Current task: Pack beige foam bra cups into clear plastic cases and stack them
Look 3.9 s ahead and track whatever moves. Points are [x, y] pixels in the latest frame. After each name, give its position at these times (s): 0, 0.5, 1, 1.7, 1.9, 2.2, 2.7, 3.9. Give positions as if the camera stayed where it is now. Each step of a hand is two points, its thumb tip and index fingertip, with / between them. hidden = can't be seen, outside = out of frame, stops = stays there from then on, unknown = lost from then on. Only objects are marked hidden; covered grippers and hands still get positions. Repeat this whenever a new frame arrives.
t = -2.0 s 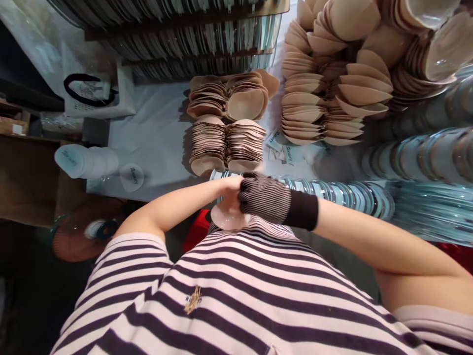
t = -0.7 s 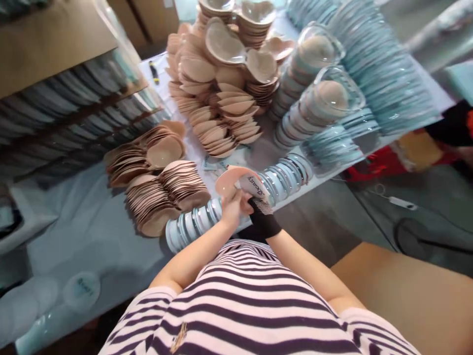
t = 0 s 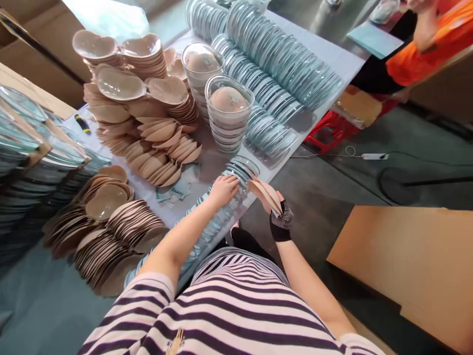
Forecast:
beige foam bra cup pair: [265, 196] [253, 202] [248, 195] [242, 187] [244, 188] hidden hidden hidden
left hand: [239, 187]/[240, 185] [238, 193]/[236, 191] [238, 191]/[238, 192] [241, 195]/[240, 195] [241, 195]/[240, 195] [241, 194]/[240, 194] [240, 193]/[242, 188] [227, 182]/[232, 173]
right hand: [275, 202]/[275, 191] [257, 211]/[257, 198] unknown

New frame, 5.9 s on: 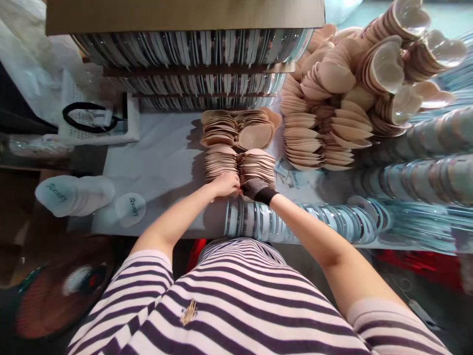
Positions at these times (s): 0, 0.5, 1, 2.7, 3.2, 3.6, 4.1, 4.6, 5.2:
beige foam bra cup pair: [238, 183] [228, 211] [238, 224] [277, 212] [329, 231] [365, 257] [341, 253] [336, 248] [331, 237]
clear plastic case: hidden hidden hidden hidden hidden [350, 227] [339, 223] [338, 227] [333, 232]
left hand: [240, 191]/[240, 193] [246, 205]/[244, 207] [258, 211]/[257, 211] [286, 209]/[282, 203] [320, 219]/[318, 214] [348, 243]/[352, 240] [331, 230]/[331, 231] [330, 234]/[339, 231] [321, 230]/[346, 221]

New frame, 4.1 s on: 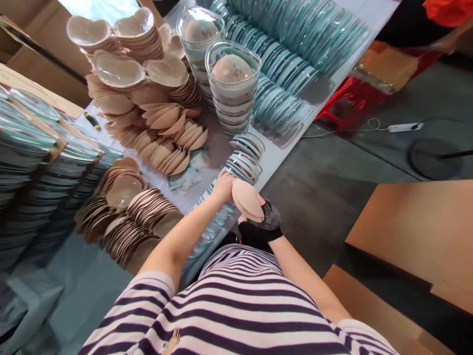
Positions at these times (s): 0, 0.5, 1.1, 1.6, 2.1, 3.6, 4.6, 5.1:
beige foam bra cup pair: [248, 200] [248, 196] [241, 191] [239, 191] hidden hidden hidden hidden
clear plastic case: [235, 177] [236, 180] [240, 186] [239, 188] [242, 188] [243, 167] hidden hidden
left hand: [236, 187]/[238, 187] [237, 191]/[239, 182] [233, 194]/[236, 170] [239, 197]/[238, 171] [241, 197]/[241, 174] [224, 229]/[231, 206] [148, 245]/[154, 237] [155, 243]/[160, 241]
right hand: [253, 210]/[255, 195] [255, 204]/[257, 188] [246, 194]/[252, 189] [245, 195]/[246, 193] [246, 194]/[245, 195] [239, 179]/[243, 164] [164, 228]/[164, 227] [151, 238]/[153, 235]

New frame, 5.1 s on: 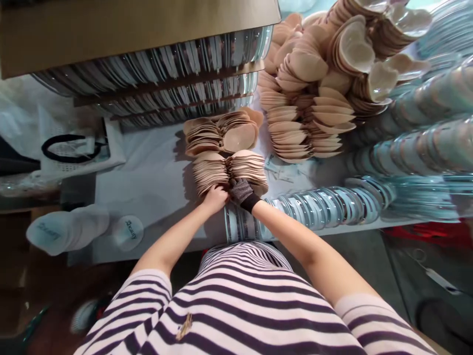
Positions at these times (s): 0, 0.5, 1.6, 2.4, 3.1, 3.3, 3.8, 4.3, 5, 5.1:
beige foam bra cup pair: [229, 190] [229, 208] [252, 242] [266, 208] [261, 204] [268, 215] [276, 209] [267, 197] [270, 200] [275, 206]
small white printed packet: hidden hidden hidden [275, 168] [278, 177] [279, 187] [297, 178] [281, 197] [279, 199] [283, 205]
left hand: [226, 198]/[227, 199] [238, 197]/[238, 200] unknown
right hand: [230, 193]/[229, 190] [241, 194]/[238, 197] [255, 234]/[247, 211] [291, 179]/[286, 168] [284, 178]/[277, 180] [279, 193]/[275, 190] [303, 189]/[297, 185] [288, 202]/[280, 196] [279, 209]/[279, 201] [282, 213]/[283, 208]

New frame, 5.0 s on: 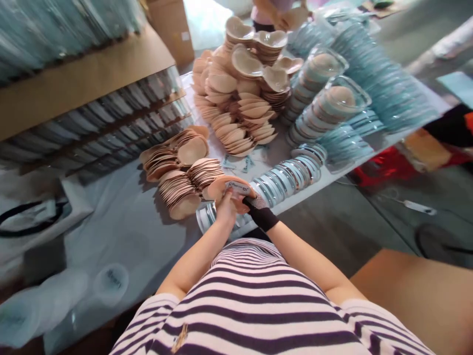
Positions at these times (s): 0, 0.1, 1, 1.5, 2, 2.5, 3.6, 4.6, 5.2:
beige foam bra cup pair: [228, 190] [235, 194] [296, 205] [286, 191] [282, 189] hidden hidden hidden hidden
left hand: [231, 188]/[226, 186] [241, 193]/[235, 191] [283, 196]/[287, 187] [282, 196]/[286, 173] [283, 199]/[283, 171] [286, 194]/[286, 175] [285, 193]/[287, 175] [286, 193]/[286, 175] [287, 189]/[289, 178]
right hand: [237, 194]/[237, 188] [243, 197]/[243, 193] [301, 215]/[302, 203] [294, 200]/[292, 191] [289, 193]/[287, 190] [285, 195]/[283, 195] [283, 197]/[282, 198] [288, 195]/[284, 199] [299, 184]/[295, 180]

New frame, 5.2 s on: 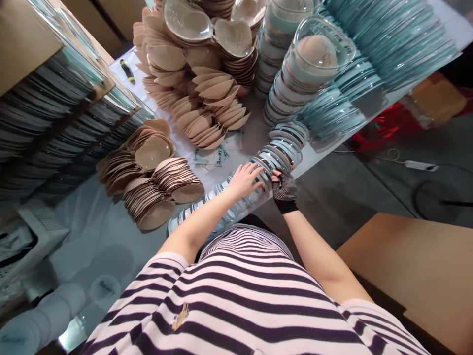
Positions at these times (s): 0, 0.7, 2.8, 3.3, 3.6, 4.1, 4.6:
beige foam bra cup pair: [171, 204] [171, 204] [157, 262] [159, 260] [181, 243] [194, 236] [194, 226]
left hand: [261, 182]/[263, 168] [241, 187]/[247, 183] [167, 248]/[170, 253] [168, 244]/[174, 245] [188, 214]/[189, 217] [187, 220]/[198, 217] [192, 227]/[198, 208]
right hand: [274, 175]/[271, 169] [268, 166]/[267, 162] [181, 234]/[181, 234] [175, 232]/[177, 231] unknown

